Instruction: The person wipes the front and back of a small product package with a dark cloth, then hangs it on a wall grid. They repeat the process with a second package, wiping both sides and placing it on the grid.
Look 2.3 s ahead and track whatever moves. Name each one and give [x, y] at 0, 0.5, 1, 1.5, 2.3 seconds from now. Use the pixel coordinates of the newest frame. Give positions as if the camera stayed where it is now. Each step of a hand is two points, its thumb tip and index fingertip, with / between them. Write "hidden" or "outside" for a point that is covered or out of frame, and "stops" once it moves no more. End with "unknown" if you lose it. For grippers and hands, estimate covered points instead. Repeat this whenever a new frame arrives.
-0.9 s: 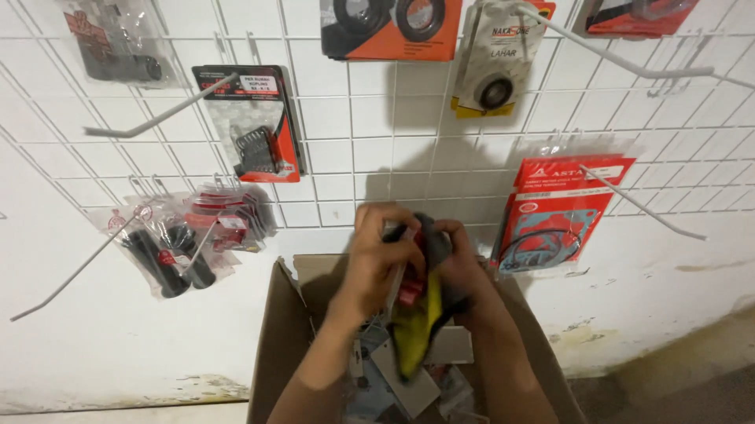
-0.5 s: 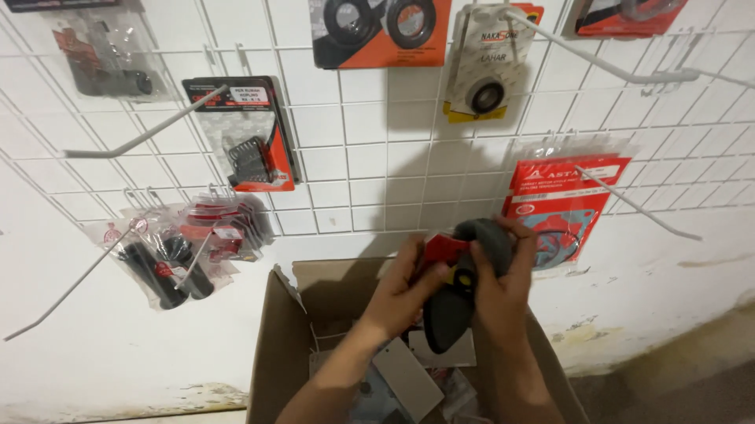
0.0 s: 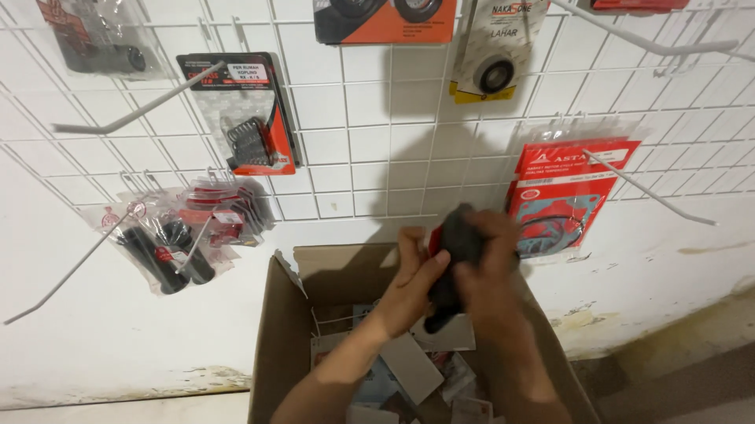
small red product package: [435, 247] [421, 261] [412, 272] [419, 264] [425, 262]
left hand: [437, 244]/[433, 226] [392, 234]/[430, 225] [397, 225]/[432, 221] [402, 233]/[434, 258] [401, 231]/[442, 247]
right hand: [451, 250]/[481, 217] [461, 255]/[442, 242] [443, 257]/[423, 251] [457, 260]/[446, 237] [469, 257]/[456, 230]

